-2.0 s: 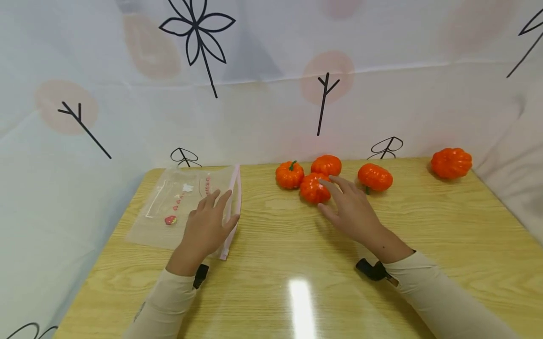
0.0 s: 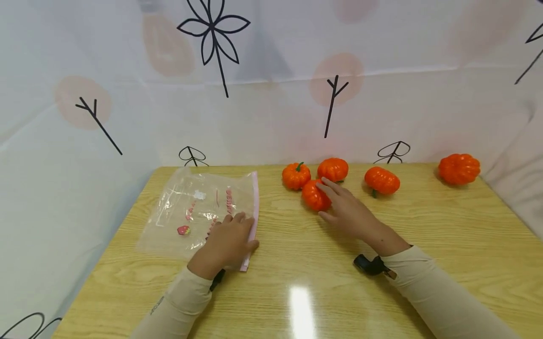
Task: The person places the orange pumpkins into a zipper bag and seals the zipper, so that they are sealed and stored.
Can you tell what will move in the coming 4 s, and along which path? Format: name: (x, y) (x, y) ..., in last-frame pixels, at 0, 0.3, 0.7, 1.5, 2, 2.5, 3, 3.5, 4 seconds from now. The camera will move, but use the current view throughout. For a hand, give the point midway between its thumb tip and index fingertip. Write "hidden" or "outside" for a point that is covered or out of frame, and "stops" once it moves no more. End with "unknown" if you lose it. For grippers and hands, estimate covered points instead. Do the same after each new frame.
clear zipper bag with pink zip strip: (202, 215) (206, 218) (211, 218) (211, 217) (227, 220) (230, 222) (233, 223) (234, 227) (237, 231)
small orange pumpkin: (316, 195) (314, 198) (314, 203) (318, 215) (316, 214) (306, 215) (294, 224) (293, 230) (295, 232)
left hand: (263, 233) (266, 237) (265, 240) (261, 241) (271, 241) (276, 243) (281, 237) (285, 236) (291, 248)
right hand: (326, 199) (323, 204) (323, 205) (320, 215) (316, 210) (310, 210) (302, 223) (302, 232) (303, 234)

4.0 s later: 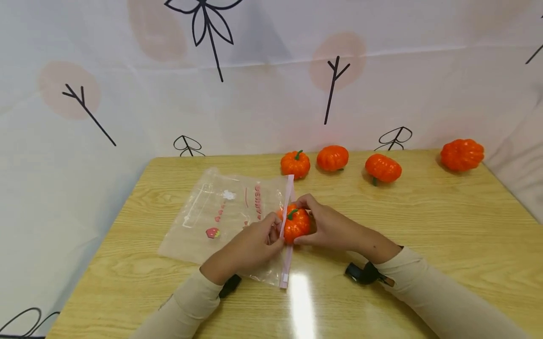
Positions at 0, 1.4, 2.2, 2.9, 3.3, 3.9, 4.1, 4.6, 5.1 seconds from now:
small orange pumpkin: (294, 223) (282, 220) (269, 220) (263, 212) stops
small orange pumpkin: (295, 165) (295, 165) (295, 165) (295, 165) (295, 165) (292, 165) (292, 166) (296, 173) (304, 185)
right hand: (302, 225) (303, 225) (295, 230) (310, 202) (310, 180) (298, 169) (298, 168) (303, 178) (311, 190)

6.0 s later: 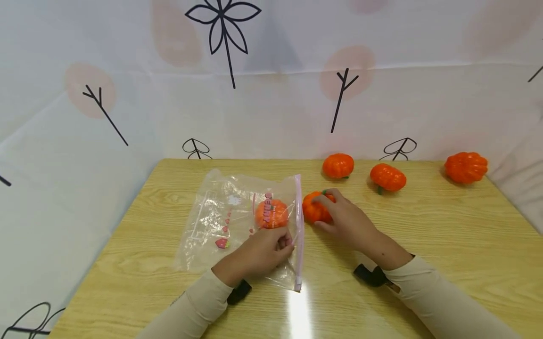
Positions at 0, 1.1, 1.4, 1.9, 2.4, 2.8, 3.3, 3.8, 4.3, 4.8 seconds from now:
small orange pumpkin: (318, 207) (317, 206) (314, 208) (312, 211) (308, 215) (304, 217) (301, 218) (299, 219) (294, 221) (290, 220)
right hand: (322, 215) (325, 210) (321, 213) (317, 217) (312, 221) (309, 224) (314, 225) (314, 230) (309, 228) (309, 222)

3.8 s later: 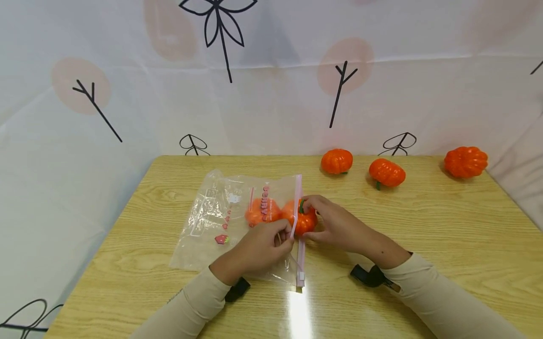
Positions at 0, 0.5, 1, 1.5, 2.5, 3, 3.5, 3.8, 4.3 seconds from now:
small orange pumpkin: (299, 217) (293, 218) (290, 217) (288, 217) (278, 214) stops
right hand: (313, 227) (308, 226) (308, 220) (311, 222) (308, 223) (325, 202) (349, 183) (363, 176) (386, 174)

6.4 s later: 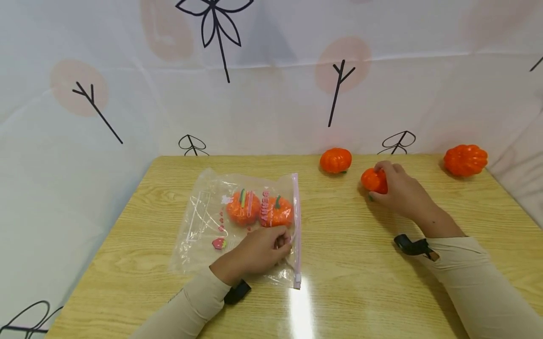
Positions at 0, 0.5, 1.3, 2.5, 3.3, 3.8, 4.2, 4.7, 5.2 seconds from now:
small orange pumpkin: (377, 181) (365, 187) (346, 195) (329, 210) (326, 213) (326, 211) (323, 216) (320, 215) (318, 216)
right hand: (382, 182) (370, 186) (353, 196) (334, 216) (329, 219) (329, 212) (328, 210) (330, 203) (328, 204)

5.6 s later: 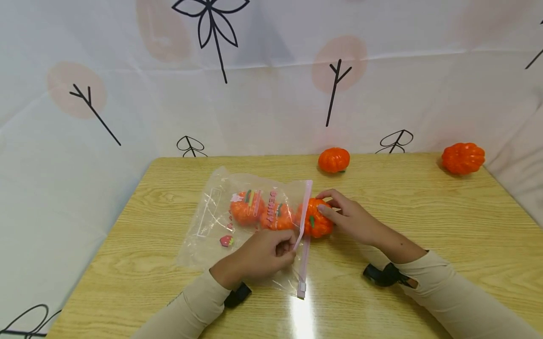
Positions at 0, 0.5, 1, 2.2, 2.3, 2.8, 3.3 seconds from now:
small orange pumpkin: (316, 218) (312, 218) (305, 219) (301, 217) (301, 217) (300, 216) (301, 213)
right hand: (326, 205) (323, 207) (316, 217) (319, 217) (318, 217) (320, 214) (324, 216)

